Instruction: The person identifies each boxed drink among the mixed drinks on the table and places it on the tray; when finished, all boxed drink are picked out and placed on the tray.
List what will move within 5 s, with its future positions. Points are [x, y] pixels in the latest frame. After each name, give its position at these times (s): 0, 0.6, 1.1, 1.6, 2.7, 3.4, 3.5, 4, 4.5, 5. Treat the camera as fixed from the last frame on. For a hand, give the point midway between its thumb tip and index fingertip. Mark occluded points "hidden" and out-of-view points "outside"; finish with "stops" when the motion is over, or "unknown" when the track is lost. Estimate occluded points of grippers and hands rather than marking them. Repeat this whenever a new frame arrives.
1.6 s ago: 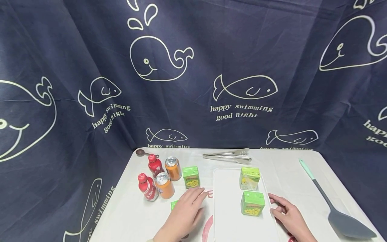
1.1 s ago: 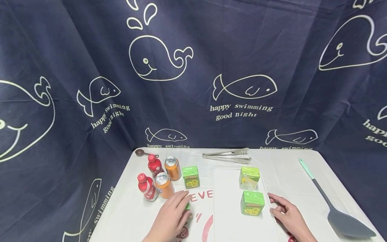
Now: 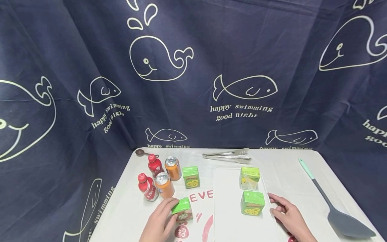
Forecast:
green and brown drink carton: [183, 209] [183, 209] [183, 209] [183, 209] [191, 203] [200, 195] [202, 194] [209, 189] [215, 186] [221, 182]
left hand: [183, 209] [183, 209] [181, 209] [181, 209] [189, 201] [199, 191] [200, 190] [208, 186] [215, 182] [222, 178]

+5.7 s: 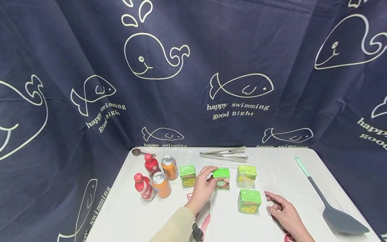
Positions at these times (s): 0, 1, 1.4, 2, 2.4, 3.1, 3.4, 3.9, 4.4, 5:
left hand: [222, 173] [222, 173] [222, 174] [216, 175] [207, 174] [193, 173] [190, 172] stops

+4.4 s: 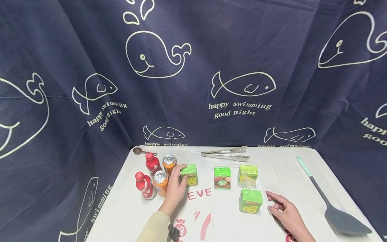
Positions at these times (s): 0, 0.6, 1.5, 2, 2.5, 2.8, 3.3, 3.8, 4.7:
green drink carton with yellow flowers: [190, 175] [190, 175] [190, 176] [189, 177] [192, 178] [197, 179] [207, 184] [211, 187] [226, 199]
left hand: [190, 172] [190, 172] [188, 172] [188, 173] [191, 174] [195, 175] [206, 178] [209, 180] [224, 192]

